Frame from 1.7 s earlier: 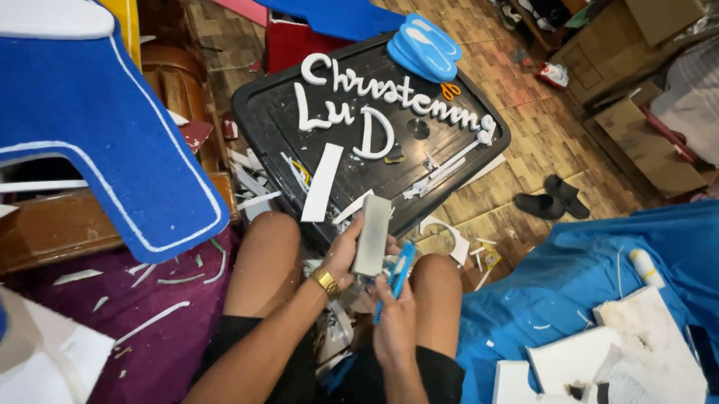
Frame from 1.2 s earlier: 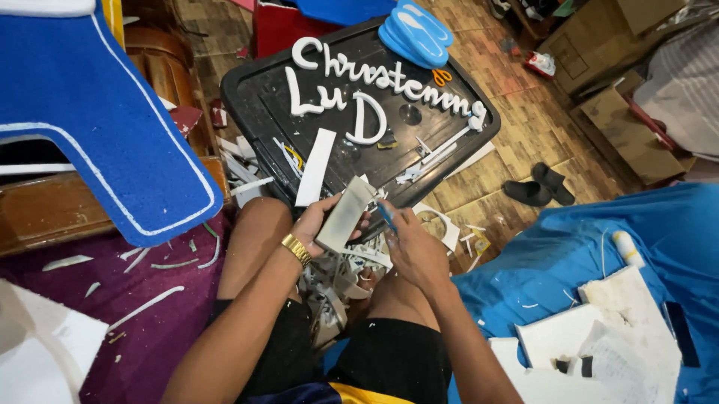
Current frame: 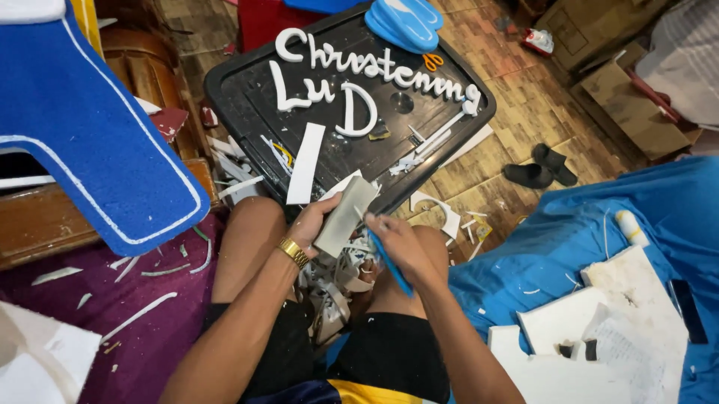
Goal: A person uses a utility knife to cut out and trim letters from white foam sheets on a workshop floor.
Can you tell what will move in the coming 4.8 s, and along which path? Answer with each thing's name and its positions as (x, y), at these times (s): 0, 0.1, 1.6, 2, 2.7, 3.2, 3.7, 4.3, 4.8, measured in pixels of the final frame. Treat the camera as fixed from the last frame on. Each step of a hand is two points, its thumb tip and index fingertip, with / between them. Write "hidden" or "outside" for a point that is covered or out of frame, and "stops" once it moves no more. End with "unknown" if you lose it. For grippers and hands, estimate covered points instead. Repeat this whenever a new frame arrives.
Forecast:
blue utility knife: (385, 256) (388, 255) (381, 265) (374, 251) (371, 239) (384, 255) (425, 202) (414, 187) (416, 185)
gray sharpening stone: (346, 217) (345, 216) (335, 213) (345, 209) (339, 221) (334, 203) (403, 169) (392, 165) (391, 168)
wide white foam strip: (306, 164) (306, 164) (306, 164) (306, 164) (306, 164) (306, 164) (306, 164) (317, 149) (315, 158)
left hand: (337, 192)/(345, 206) (337, 192)/(345, 205) (331, 187)/(342, 201) (333, 186)/(340, 196) (339, 195)/(347, 207) (315, 186)/(334, 189) (328, 154)/(333, 147) (318, 160)/(296, 157) (311, 164)/(289, 160)
right hand: (368, 218)/(369, 235) (367, 213)/(371, 228) (363, 262)/(359, 262) (359, 208)/(358, 230) (365, 252)/(344, 231) (371, 245)/(375, 235) (398, 204)/(419, 205) (398, 194)/(414, 186) (395, 193)/(412, 182)

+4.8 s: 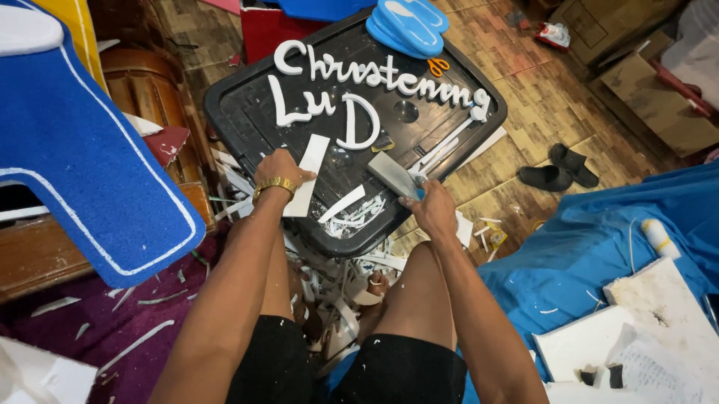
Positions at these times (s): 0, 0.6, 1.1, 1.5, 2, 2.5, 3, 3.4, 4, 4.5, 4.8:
blue utility knife: (422, 191) (434, 177) (348, 210) (307, 171) (305, 169) (304, 166) (303, 172) (302, 171) (303, 187) (301, 176) (299, 174)
wide white foam strip: (307, 176) (269, 199) (254, 212) (257, 213) (259, 212) (254, 213) (253, 215) (251, 216) (253, 215) (247, 215) (243, 216)
left hand: (312, 176)/(290, 172) (301, 188)/(298, 180) (295, 191)/(289, 185) stops
right hand: (401, 201)/(419, 188) (416, 185)/(428, 175) (335, 234)/(354, 210) (308, 200)/(316, 166) (306, 201)/(314, 163) (306, 193)/(313, 159) (303, 200)/(312, 168) (303, 203)/(311, 166) (304, 218)/(312, 183) (303, 199)/(312, 172) (302, 200)/(309, 172)

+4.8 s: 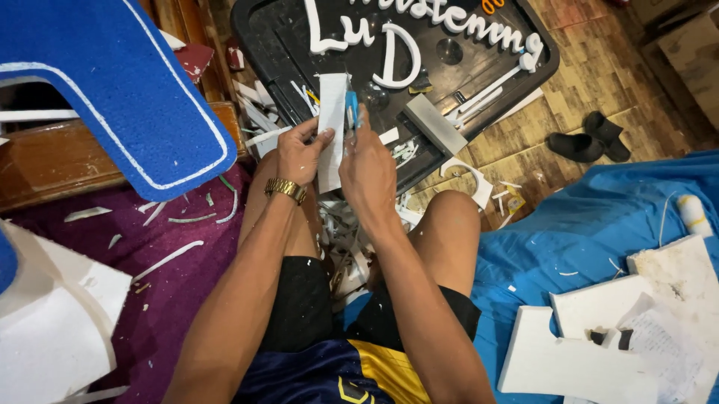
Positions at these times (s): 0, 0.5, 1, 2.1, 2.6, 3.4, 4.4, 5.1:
blue utility knife: (352, 109) (352, 117) (352, 113) (372, 149) (376, 162) (373, 136) (361, 136) (362, 141)
wide white foam strip: (330, 132) (333, 132) (332, 132) (335, 143) (335, 157) stops
right hand: (351, 138)/(362, 108) (352, 145)/(362, 115) (350, 140)/(362, 112) (352, 162)/(375, 151) (371, 172)/(384, 163) (379, 163)/(382, 134) (370, 160)/(368, 134) (366, 165)/(370, 142)

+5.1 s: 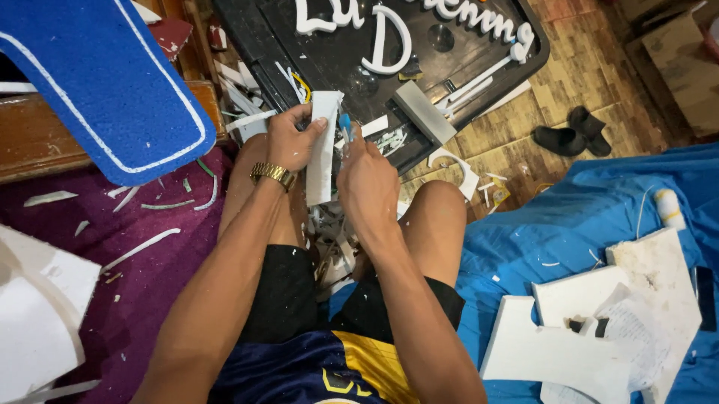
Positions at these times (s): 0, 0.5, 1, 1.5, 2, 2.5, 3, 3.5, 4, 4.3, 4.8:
blue utility knife: (347, 128) (342, 130) (339, 131) (338, 140) (338, 154) (336, 167) (336, 171) (335, 173) (332, 178) (334, 192) (353, 241)
left hand: (323, 124)/(320, 112) (321, 121)/(317, 111) (320, 120)/(315, 110) (320, 120)/(313, 109) (322, 119)/(314, 110) (322, 119)/(313, 109) (319, 118)/(310, 108) (317, 117)/(308, 107) (314, 117)/(306, 108) (313, 115)/(304, 107) (303, 107)/(296, 104)
right hand: (352, 152)/(356, 129) (349, 158)/(351, 129) (345, 156)/(347, 130) (342, 164)/(346, 135) (342, 180)/(347, 152) (339, 192)/(345, 165) (339, 198)/(344, 168) (341, 199)/(344, 170) (337, 205)/(340, 175) (340, 221)/(340, 187) (356, 274)/(356, 254)

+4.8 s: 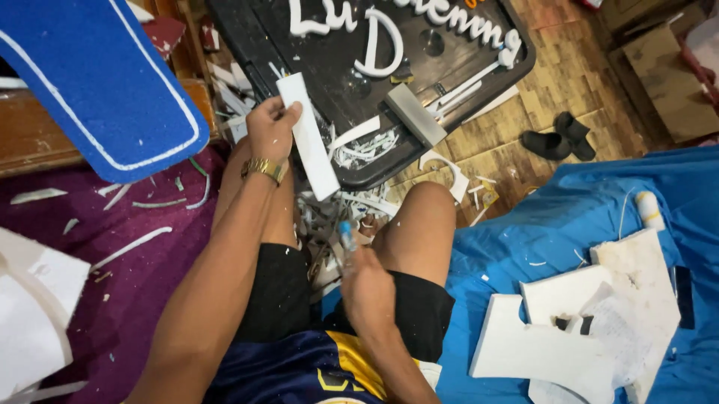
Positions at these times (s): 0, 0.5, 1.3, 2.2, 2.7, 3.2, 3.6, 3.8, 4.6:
blue utility knife: (347, 237) (442, 130) (431, 118) (380, 147) (385, 149) (380, 146) (390, 154) (416, 172) (414, 121)
wide white foam strip: (308, 137) (349, 129) (360, 160) (345, 152) (343, 142) (344, 144) (347, 148) (336, 143) (335, 164)
left hand: (299, 104)/(291, 102) (315, 129)/(313, 120) (367, 154)/(365, 144) (352, 141)/(349, 134) (345, 133)/(341, 124) (349, 133)/(344, 124) (352, 137)/(347, 127) (344, 128)/(340, 120) (335, 134)/(328, 127)
right hand: (350, 270)/(350, 250) (421, 141)/(438, 141) (420, 131)/(436, 119) (403, 169)/(391, 142) (407, 172)/(397, 146) (402, 173)/(393, 142) (409, 185)/(404, 159) (422, 199)/(423, 181) (407, 132)/(412, 126)

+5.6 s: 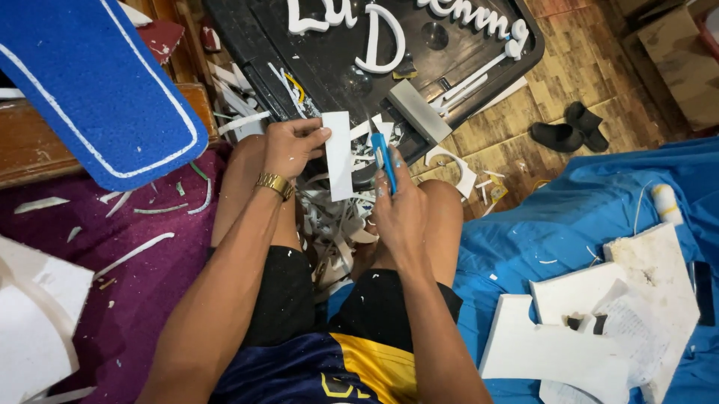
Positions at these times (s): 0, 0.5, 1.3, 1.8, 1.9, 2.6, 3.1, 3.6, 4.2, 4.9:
blue utility knife: (383, 159) (347, 149) (339, 149) (335, 143) (335, 145) (333, 151) (331, 156) (339, 152) (336, 160) (339, 153)
wide white foam strip: (338, 156) (334, 155) (332, 156) (329, 155) (328, 155) (327, 156) (326, 156) (335, 149) (331, 147) (335, 133)
right hand: (379, 176)/(387, 145) (349, 180)/(353, 146) (343, 178)/(347, 145) (338, 170)/(342, 138) (338, 173)/(342, 141) (337, 181)/(343, 147) (335, 186)/(342, 154) (343, 184)/(347, 150) (340, 188)/(344, 159) (345, 185)/(348, 151)

